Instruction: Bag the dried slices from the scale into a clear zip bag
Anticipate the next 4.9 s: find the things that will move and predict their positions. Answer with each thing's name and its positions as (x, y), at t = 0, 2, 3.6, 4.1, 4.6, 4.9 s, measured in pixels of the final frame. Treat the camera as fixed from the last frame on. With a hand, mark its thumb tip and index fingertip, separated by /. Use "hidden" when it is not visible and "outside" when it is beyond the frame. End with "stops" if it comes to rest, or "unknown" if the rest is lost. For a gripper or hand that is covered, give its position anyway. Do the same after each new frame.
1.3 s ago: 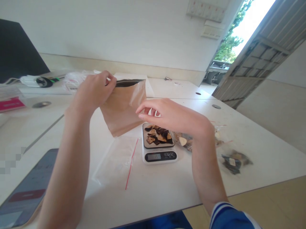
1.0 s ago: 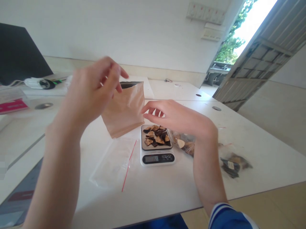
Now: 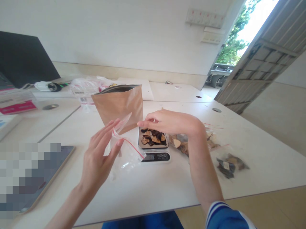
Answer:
clear zip bag with red seal: (125, 150) hidden hidden (125, 134) (127, 136) (128, 136)
right hand: (137, 125)/(150, 132) (160, 144)/(151, 128) (132, 123)/(127, 119) (148, 151)/(141, 125) (143, 137)/(141, 133) (145, 134)/(144, 133)

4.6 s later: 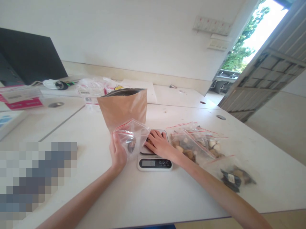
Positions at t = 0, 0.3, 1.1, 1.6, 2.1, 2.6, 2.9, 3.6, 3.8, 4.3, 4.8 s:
clear zip bag with red seal: (131, 140) (131, 140) (130, 141) (129, 140) (129, 139) (128, 138) (129, 138) (128, 138) (128, 139) (127, 140) (138, 142)
pile of brown dried slices: (150, 142) (152, 140) (141, 121) (134, 146) (133, 144) (132, 143) (132, 143) (131, 142) (130, 144) (130, 145) (138, 146)
single tan and dark dried slice: hidden hidden hidden (144, 184) (144, 184) (144, 184) (144, 184) (142, 182) (141, 184) (142, 127) hidden
left hand: (115, 132)/(124, 130) (116, 132)/(125, 130) (118, 132)/(126, 128) (116, 132)/(126, 128) (113, 132)/(123, 131) (112, 132)/(123, 129) (113, 130)/(123, 127) (110, 131)/(121, 128) (112, 133)/(122, 127) (113, 134)/(123, 127) (123, 143)/(135, 131)
right hand: (145, 142)/(144, 137) (148, 138)/(147, 137) (132, 124)/(131, 124) (143, 117)/(138, 115) (152, 145)/(150, 138) (160, 123)/(157, 120) (137, 116)/(133, 111) (147, 199)/(139, 193) (146, 196)/(139, 194) (145, 118)/(140, 115) (135, 162)/(155, 137)

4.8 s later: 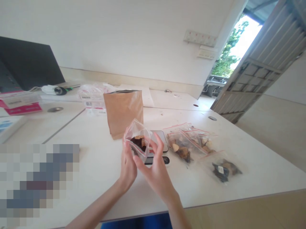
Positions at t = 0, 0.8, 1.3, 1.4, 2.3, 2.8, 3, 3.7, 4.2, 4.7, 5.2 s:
clear zip bag with red seal: (139, 140) (148, 166) (148, 171) (147, 172) (148, 173) (147, 174) (147, 173) (147, 177) stops
pile of brown dried slices: (139, 144) (148, 168) (148, 173) (147, 174) (146, 174) (145, 177) (144, 177) (144, 179) stops
left hand: (126, 141)/(135, 132) (130, 154)/(130, 154) (135, 160)/(136, 160) (126, 157)/(127, 158) (126, 158)/(127, 158) (123, 160)/(126, 160) (128, 162)/(128, 160) (125, 163)/(128, 167) (131, 163)/(131, 164) (131, 165)/(132, 165) (129, 165)/(131, 166)
right hand: (137, 157)/(154, 135) (167, 153)/(159, 156) (160, 158)/(155, 160) (166, 157)/(160, 159) (173, 157)/(166, 158) (172, 157)/(164, 160) (166, 160)/(163, 160) (166, 161)/(163, 162) (159, 163)/(157, 163) (160, 162)/(157, 161) (160, 164)/(156, 160)

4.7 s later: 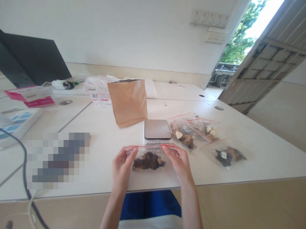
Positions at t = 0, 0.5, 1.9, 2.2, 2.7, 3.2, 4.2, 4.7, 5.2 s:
left hand: (136, 148)/(137, 148) (134, 147)/(136, 149) (135, 148)/(136, 149) (135, 148)/(136, 149) (134, 149)/(136, 150) (138, 151)/(139, 150) (141, 154)/(139, 155) (142, 154)/(142, 153) (143, 154)/(143, 156)
right hand: (163, 146)/(161, 145) (163, 148)/(160, 145) (164, 146)/(160, 143) (164, 146)/(163, 147) (163, 146)/(161, 146) (160, 147)/(159, 150) (155, 150)/(153, 152) (155, 150)/(150, 152) (151, 153)/(151, 158)

